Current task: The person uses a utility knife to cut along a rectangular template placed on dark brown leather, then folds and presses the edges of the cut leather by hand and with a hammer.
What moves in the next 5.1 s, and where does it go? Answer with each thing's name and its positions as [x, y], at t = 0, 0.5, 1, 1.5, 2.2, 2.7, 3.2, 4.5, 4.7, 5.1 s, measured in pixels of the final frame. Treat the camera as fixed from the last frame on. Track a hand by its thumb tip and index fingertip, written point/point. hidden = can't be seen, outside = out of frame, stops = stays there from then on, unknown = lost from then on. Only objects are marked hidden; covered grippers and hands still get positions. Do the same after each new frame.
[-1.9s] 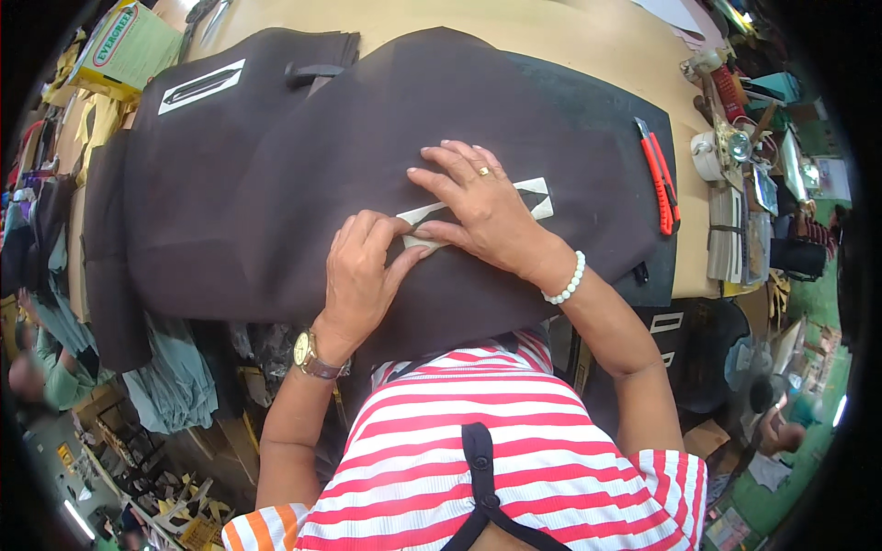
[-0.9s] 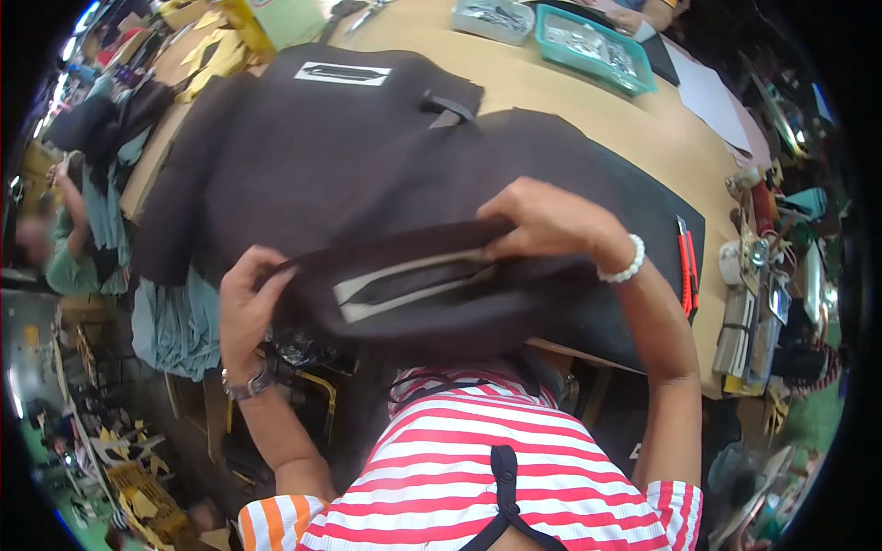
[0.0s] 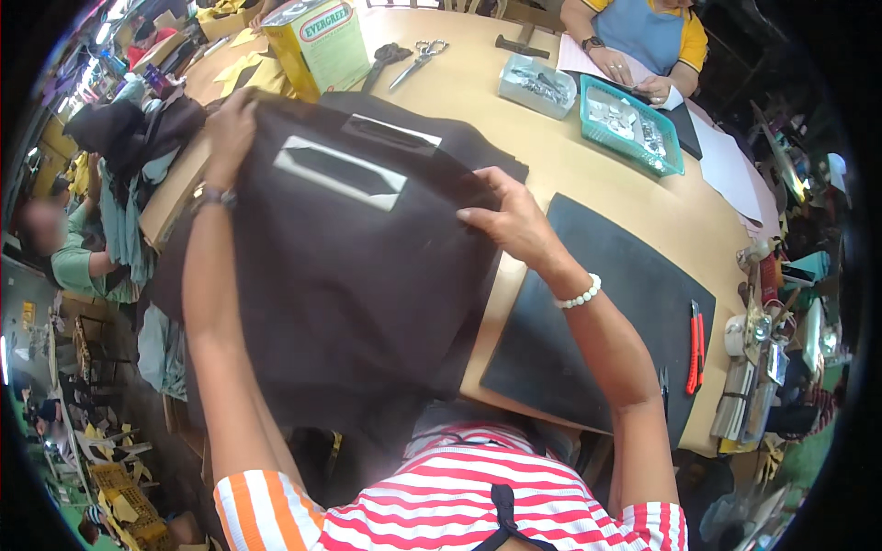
dark brown leather panel with white template: [345, 262] [370, 228] [390, 235] stops
dark brown leather panel with white template: hidden hidden hidden hidden [662, 516] [588, 513] [582, 536] [642, 373] [629, 373] [624, 373]
metal hammer: hidden hidden hidden [546, 219] [472, 241] stops
left hand: [253, 99]/[253, 86] [313, 83]/[307, 67] [428, 147]/[403, 134] [444, 156]/[409, 139] [400, 144]/[385, 123] [501, 219]/[486, 160] [603, 371]/[621, 316] [544, 394]/[561, 328] [525, 408]/[555, 337] [534, 382]/[573, 349]
right hand: [460, 212]/[466, 178] [480, 167]/[500, 149] [512, 213]/[501, 158] [598, 180]/[580, 125] [635, 278]/[676, 258] [633, 525]/[639, 530] [633, 550]/outside [632, 333]/[669, 305] stops

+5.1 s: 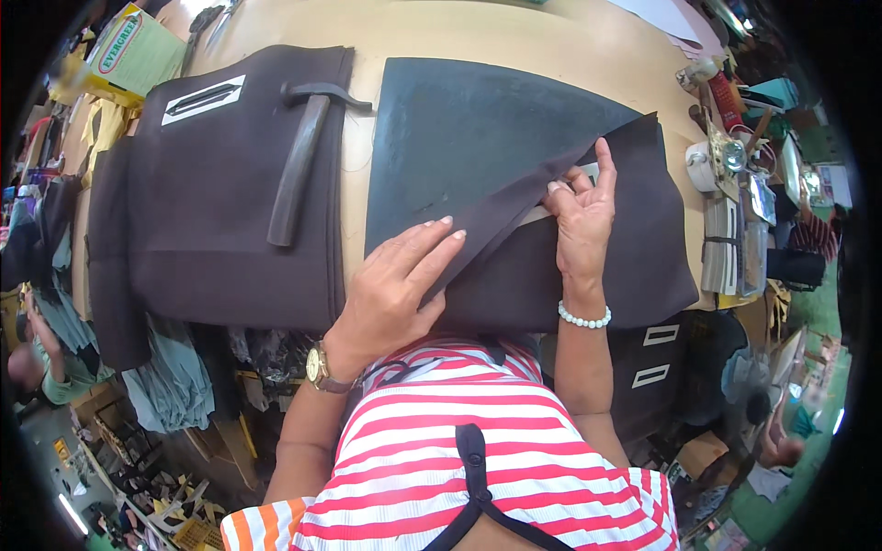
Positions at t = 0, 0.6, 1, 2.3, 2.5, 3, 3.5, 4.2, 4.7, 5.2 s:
dark brown leather panel with white template: [537, 248] [556, 235] [562, 240] [171, 389] [236, 320] [405, 209] [391, 195] [385, 204] stops
red utility knife: [649, 191] [649, 191] [649, 191] [649, 191] [649, 191] [649, 191] [649, 191] [647, 187] [536, 173] [529, 168]
black thread snips: [622, 259] [622, 259] [622, 259] [622, 259] [622, 259] [622, 259] [635, 271] [607, 276] stops
left hand: [435, 284]/[459, 233] [425, 222]/[422, 169] [448, 233]/[442, 173] [60, 394]/[44, 380] [103, 157]/[94, 121] [445, 43]/[457, 27] [524, 340]/[547, 286] [514, 197]/[521, 138] [500, 167]/[472, 95] unknown
right hand: [553, 184]/[595, 141] [487, 211]/[456, 169] [482, 216]/[467, 197] [185, 526]/[159, 499] [299, 318]/[291, 254] [578, 246]/[598, 228] [629, 281]/[640, 270] [654, 205]/[670, 199] [548, 202]/[544, 149] [547, 200]/[536, 148]

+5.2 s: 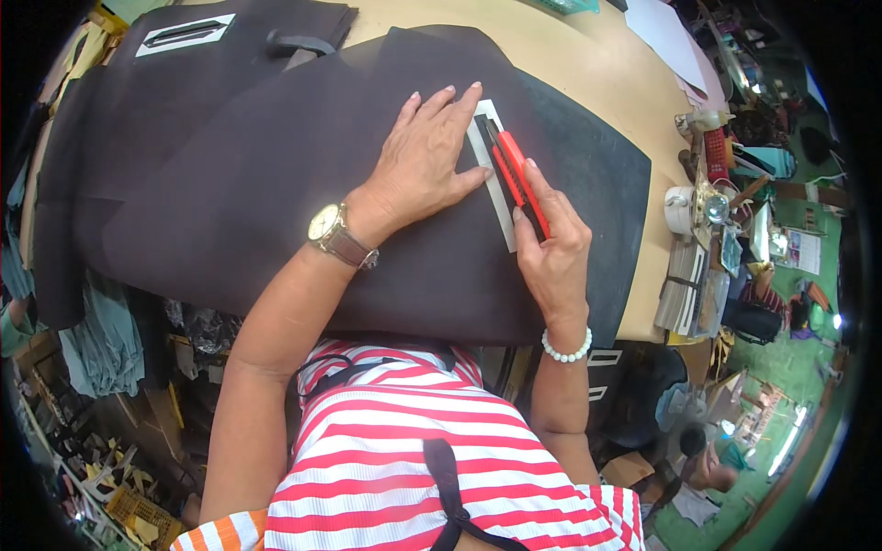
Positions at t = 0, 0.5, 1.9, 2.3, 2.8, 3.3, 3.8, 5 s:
dark brown leather panel with white template: [338, 186] [338, 186] [338, 186] [338, 186] [390, 185] [401, 190] [388, 203] [398, 224]
red utility knife: [518, 176] [524, 149] [549, 258] [577, 259] [631, 196] [635, 212] stops
black thread snips: [570, 299] [570, 299] [570, 299] [570, 299] [570, 299] [589, 286] [521, 184] [518, 268]
right hand: [527, 212]/[531, 157] [543, 171]/[529, 134] [562, 305]/[557, 250] [585, 283]/[596, 228] [623, 214]/[640, 208] [584, 278]/[589, 271] [518, 139]/[506, 126] [526, 252]/[515, 237]

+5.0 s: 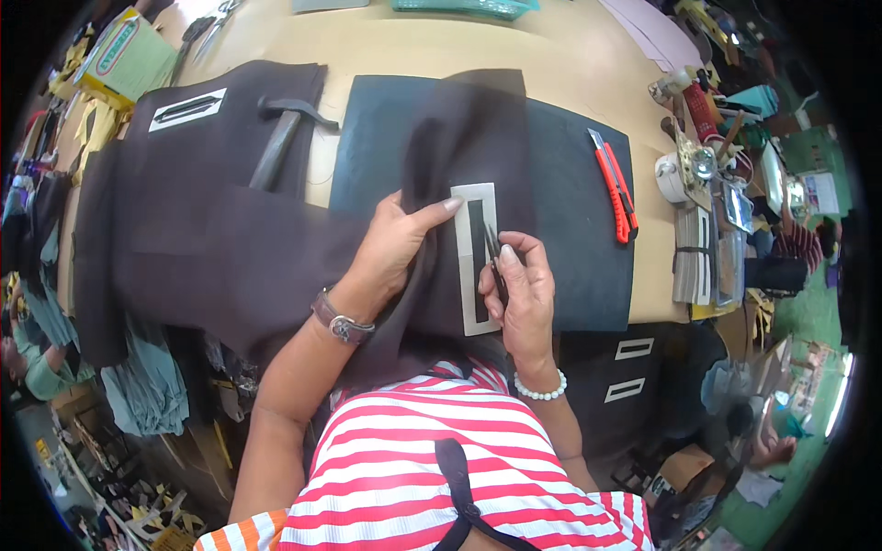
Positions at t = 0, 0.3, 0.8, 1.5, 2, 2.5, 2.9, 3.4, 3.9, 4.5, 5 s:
dark brown leather panel with white template: [400, 248] [406, 239] [401, 243] [395, 245] [400, 244] [405, 245] [404, 243] [408, 239] [428, 250] [404, 237] [335, 277]
black thread snips: [496, 262] [488, 269] [480, 266] [481, 264] [489, 265] [492, 266] [492, 261] [520, 285] [529, 278] [557, 262] [496, 309]
left hand: [457, 202]/[454, 196] [454, 231]/[457, 219] [446, 237]/[452, 224] [444, 218]/[444, 208] [452, 239]/[454, 231] [459, 240]/[461, 234] [456, 233]/[456, 222] [458, 224]/[460, 214] [489, 252]/[498, 237] [460, 216]/[458, 191] [406, 255]/[404, 239]
right hand: [504, 246]/[497, 237] [496, 254]/[494, 252] [486, 255]/[490, 252] [486, 266]/[486, 269] [495, 258]/[499, 263] [496, 262]/[500, 264] [496, 258]/[499, 260] [499, 276]/[515, 258] [521, 264]/[523, 252] [524, 268]/[526, 246] [492, 304]/[490, 280]

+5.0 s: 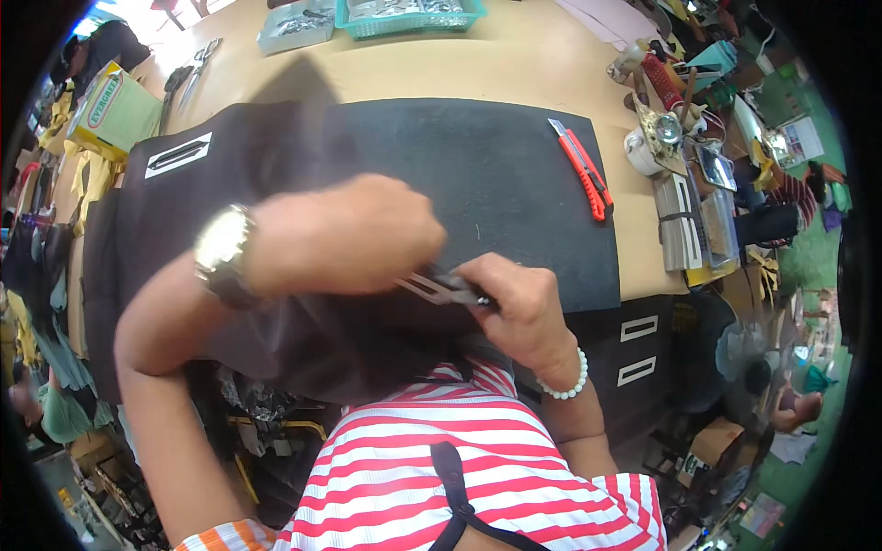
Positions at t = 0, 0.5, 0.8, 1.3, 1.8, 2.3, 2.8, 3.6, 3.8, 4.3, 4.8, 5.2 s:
dark brown leather panel with white template: [331, 289] [124, 229] [286, 196] [383, 213] [364, 213] [368, 218] [365, 217] [376, 218] stops
black thread snips: [475, 296] [578, 259] [584, 252] [493, 271] [483, 272] [480, 266] [474, 273] [486, 277] [488, 281] [535, 283] [542, 274] [548, 266]
left hand: [388, 258]/[386, 244] [46, 193]/[46, 174] [315, 172]/[307, 161] [438, 232]/[440, 217] [439, 219]/[445, 216] [447, 228]/[454, 224] [442, 226]/[445, 229] [455, 241]/[461, 238] [459, 242]/[464, 241] [450, 232]/[451, 227] [459, 236]/[465, 231] [454, 240]/[462, 237]
right hand: [477, 295]/[469, 271] [578, 247]/[571, 230] [590, 239]/[578, 223] [497, 258]/[486, 244] [492, 252]/[491, 251] [490, 253]/[496, 249] [491, 268]/[489, 275] [496, 265]/[501, 267] [499, 265]/[502, 266] [532, 266]/[539, 259] [493, 250]/[487, 226] [474, 232]/[477, 223]

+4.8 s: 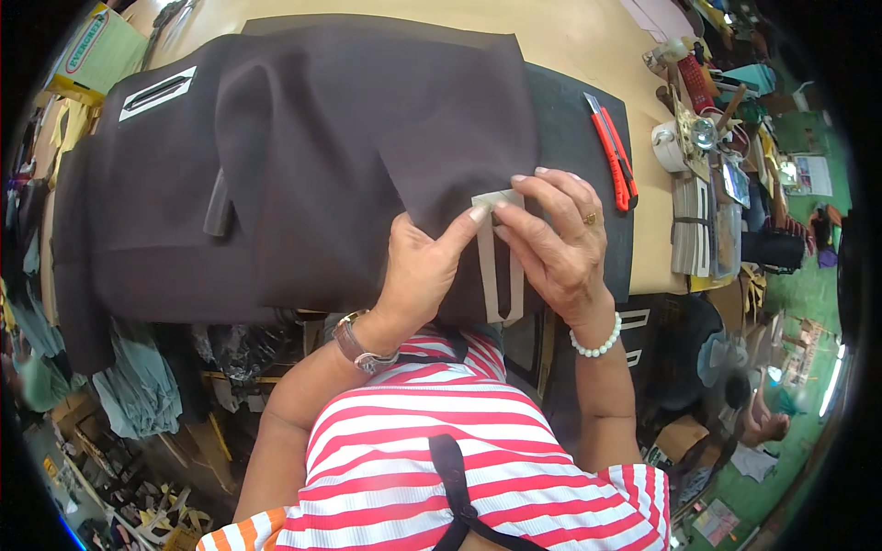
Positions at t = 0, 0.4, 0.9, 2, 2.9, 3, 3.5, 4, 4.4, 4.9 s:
dark brown leather panel with white template: [379, 172] [378, 167] [373, 173] [379, 177] [372, 186] [370, 181] [363, 175] [358, 177] [359, 184] [357, 167]
black thread snips: [563, 261] [571, 254] [580, 245] stops
left hand: [479, 206]/[483, 201] [472, 211]/[479, 207] [454, 178]/[461, 161] [449, 247]/[455, 237] [445, 245]/[450, 233] [432, 238]/[434, 224] [398, 217]/[394, 196] [377, 205]/[374, 174] [370, 216]/[371, 184] [399, 239]/[379, 192]
right hand: [512, 226]/[513, 200] [495, 203]/[501, 194] [497, 249]/[516, 207] [484, 256]/[497, 215] [475, 240]/[511, 182] [462, 233]/[500, 171] [430, 216]/[444, 148] [413, 205]/[416, 141] [416, 226]/[444, 125] [331, 115]/[336, 89]

